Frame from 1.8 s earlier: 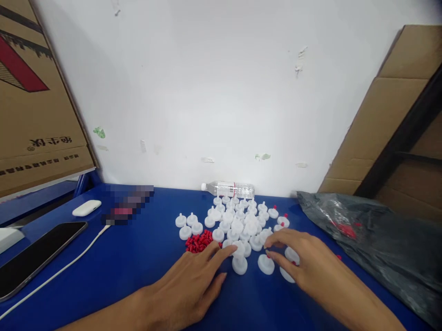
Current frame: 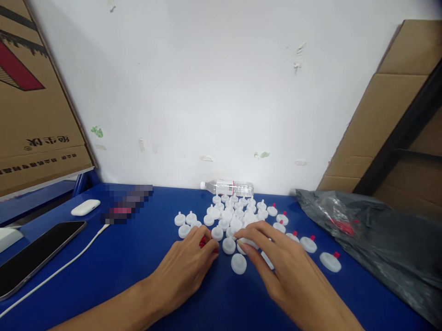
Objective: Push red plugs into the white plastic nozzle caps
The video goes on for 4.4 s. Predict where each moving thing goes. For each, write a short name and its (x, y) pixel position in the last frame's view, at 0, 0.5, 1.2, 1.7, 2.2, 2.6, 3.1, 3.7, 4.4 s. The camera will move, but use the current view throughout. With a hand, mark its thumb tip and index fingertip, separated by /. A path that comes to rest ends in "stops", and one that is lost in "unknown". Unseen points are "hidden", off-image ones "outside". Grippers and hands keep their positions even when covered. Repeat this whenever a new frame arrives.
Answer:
white plastic nozzle cap: (247, 245) (237, 256) (232, 253) (233, 264) (237, 261) (264, 246) (259, 273) stops
small red plug: hidden (220, 254) (215, 253) (218, 260) (227, 263) (252, 245) (260, 263) (264, 267) (264, 267)
left hand: (211, 253)/(217, 254) (218, 257)/(227, 252) (214, 254)/(223, 250) (217, 262)/(219, 275) (221, 262)/(225, 275) (208, 243)/(213, 244) (204, 246)/(215, 246) (214, 254)/(220, 260) (216, 257)/(220, 259)
right hand: (249, 245)/(233, 236) (240, 266)/(224, 231) (226, 266)/(219, 240) (223, 280)/(215, 246) (236, 264)/(227, 255) (261, 248)/(256, 247) (260, 263)/(256, 263) (259, 250)/(252, 238) (274, 235)/(266, 237)

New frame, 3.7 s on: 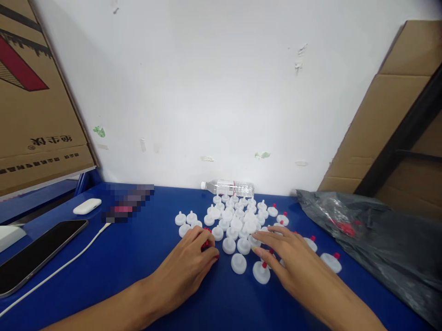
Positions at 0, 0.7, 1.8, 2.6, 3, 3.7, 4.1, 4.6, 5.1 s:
white plastic nozzle cap: hidden (268, 240) (247, 250) (235, 249) (232, 252) (223, 270) (223, 272) (232, 264) (284, 235)
small red plug: hidden (216, 254) (220, 256) (223, 257) (221, 261) (225, 289) (224, 295) (217, 260) (278, 233)
left hand: (213, 254)/(219, 260) (216, 256)/(219, 259) (218, 258)/(224, 257) (218, 261)/(224, 259) (221, 267)/(222, 262) (228, 295)/(228, 248) (227, 299)/(228, 249) (213, 265)/(223, 257) (206, 244)/(215, 245)
right hand: (258, 250)/(251, 238) (273, 235)/(265, 237) (249, 257)/(252, 258) (238, 254)/(245, 265) (235, 257)/(234, 257) (219, 319)/(210, 264) (217, 325)/(209, 269) (221, 275)/(217, 258) (278, 232)/(278, 234)

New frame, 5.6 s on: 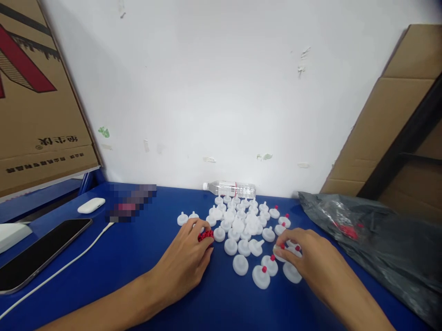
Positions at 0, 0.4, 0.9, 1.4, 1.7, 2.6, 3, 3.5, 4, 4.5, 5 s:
white plastic nozzle cap: (269, 234) (269, 234) (268, 237) (267, 234) (254, 247) (239, 263) (237, 258) (236, 260) (230, 262) (295, 227) (276, 238)
small red plug: hidden hidden hidden (220, 250) (222, 250) hidden hidden (222, 259) (216, 261) hidden hidden
left hand: (209, 246)/(218, 247) (210, 246)/(217, 251) (211, 248)/(214, 256) (219, 252)/(227, 251) (220, 251)/(227, 248) (221, 259)/(234, 252) (217, 262)/(231, 258) (223, 259)/(227, 260) (214, 261)/(219, 274) (213, 249)/(225, 246) (212, 255)/(226, 249)
right hand: (280, 247)/(279, 250) (269, 244)/(269, 226) (265, 250)/(263, 233) (264, 234)/(263, 226) (254, 248)/(245, 242) (243, 269)/(230, 279) (239, 271)/(229, 229) (236, 272)/(228, 226) (230, 275)/(214, 241) (289, 228)/(283, 218) (278, 244)/(268, 233)

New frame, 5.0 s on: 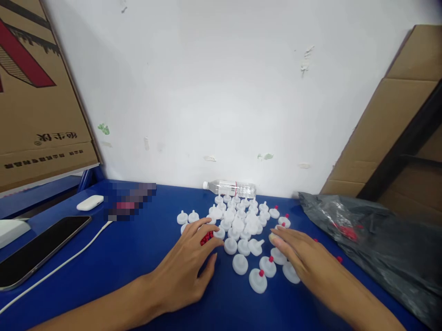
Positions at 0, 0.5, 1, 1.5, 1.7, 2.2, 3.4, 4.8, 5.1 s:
white plastic nozzle cap: (256, 247) (256, 247) (262, 241) (268, 236) (268, 233) (255, 237) (239, 260) (229, 275) (263, 238)
small red plug: hidden hidden hidden hidden hidden (220, 246) (224, 263) (227, 262) (255, 224)
left hand: (211, 255)/(226, 248) (208, 243)/(216, 238) (209, 245)/(218, 241) (210, 245)/(218, 249) (213, 247)/(219, 251) (218, 248)/(229, 240) (214, 259)/(233, 261) (221, 262)/(227, 273) (215, 257)/(227, 259)
right hand: (278, 244)/(267, 233) (265, 253)/(252, 242) (265, 243)/(256, 238) (266, 238)/(261, 231) (268, 239)/(258, 232) (261, 249)/(251, 226) (252, 268)/(251, 275) (237, 283)/(234, 288) (258, 244)/(249, 236)

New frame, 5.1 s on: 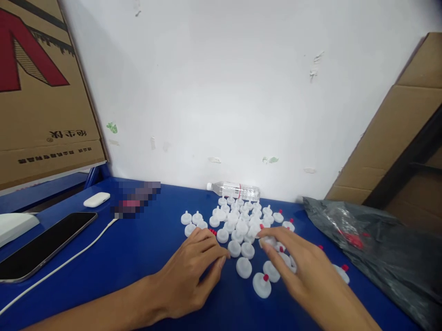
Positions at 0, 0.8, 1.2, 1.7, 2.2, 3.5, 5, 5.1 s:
small red plug: (262, 227) hidden hidden (265, 239) (265, 239) (265, 239) hidden hidden
white plastic nozzle cap: (244, 268) (244, 268) (246, 278) (246, 279) (250, 260) (241, 279) (231, 277) (231, 277)
small red plug: hidden hidden hidden (225, 265) (228, 262) (227, 276) (232, 268) (232, 268)
white plastic nozzle cap: (247, 250) (247, 250) (247, 250) (247, 250) hidden hidden (263, 248) (264, 248)
left hand: (221, 258)/(234, 262) (220, 250)/(211, 253) (203, 262)/(199, 269) (222, 266)/(223, 272) (231, 269)/(227, 265) (231, 277)/(226, 288) (209, 248)/(210, 250) (209, 249)/(210, 251)
right hand: (264, 248)/(255, 239) (254, 258)/(243, 259) (249, 270)/(246, 275) (247, 297)/(241, 273) (256, 269)/(244, 247) (237, 287)/(228, 268) (256, 244)/(256, 241) (255, 245)/(256, 241)

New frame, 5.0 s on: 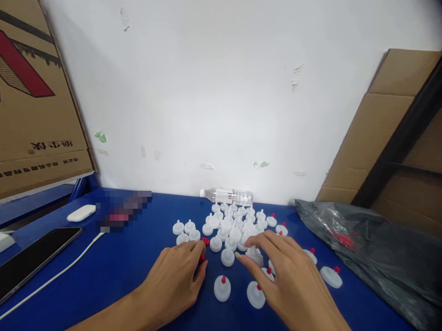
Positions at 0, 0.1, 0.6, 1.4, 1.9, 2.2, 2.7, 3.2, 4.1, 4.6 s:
white plastic nozzle cap: (254, 256) (256, 255) (250, 251) (235, 268) (236, 268) (236, 267) (235, 265) (232, 270) (231, 270) (227, 276)
small red plug: (202, 258) (203, 259) (209, 261) (221, 263) (221, 267) (220, 266) (218, 268) (215, 271) (217, 270) (213, 277)
left hand: (202, 259)/(203, 261) (201, 259)/(203, 262) (205, 262)/(207, 264) (216, 269)/(222, 264) (219, 274)/(222, 270) (217, 273)/(218, 271) (220, 272)/(216, 281) (222, 276)/(215, 279) (222, 274)/(218, 273) (211, 276)/(214, 290)
right hand: (247, 253)/(248, 249) (246, 253)/(247, 249) (247, 255)/(236, 242) (240, 278)/(223, 248) (242, 278)/(222, 248) (242, 279)/(223, 251) (242, 274)/(224, 250) (239, 278)/(222, 253) (237, 280)/(220, 253) (231, 283)/(216, 260)

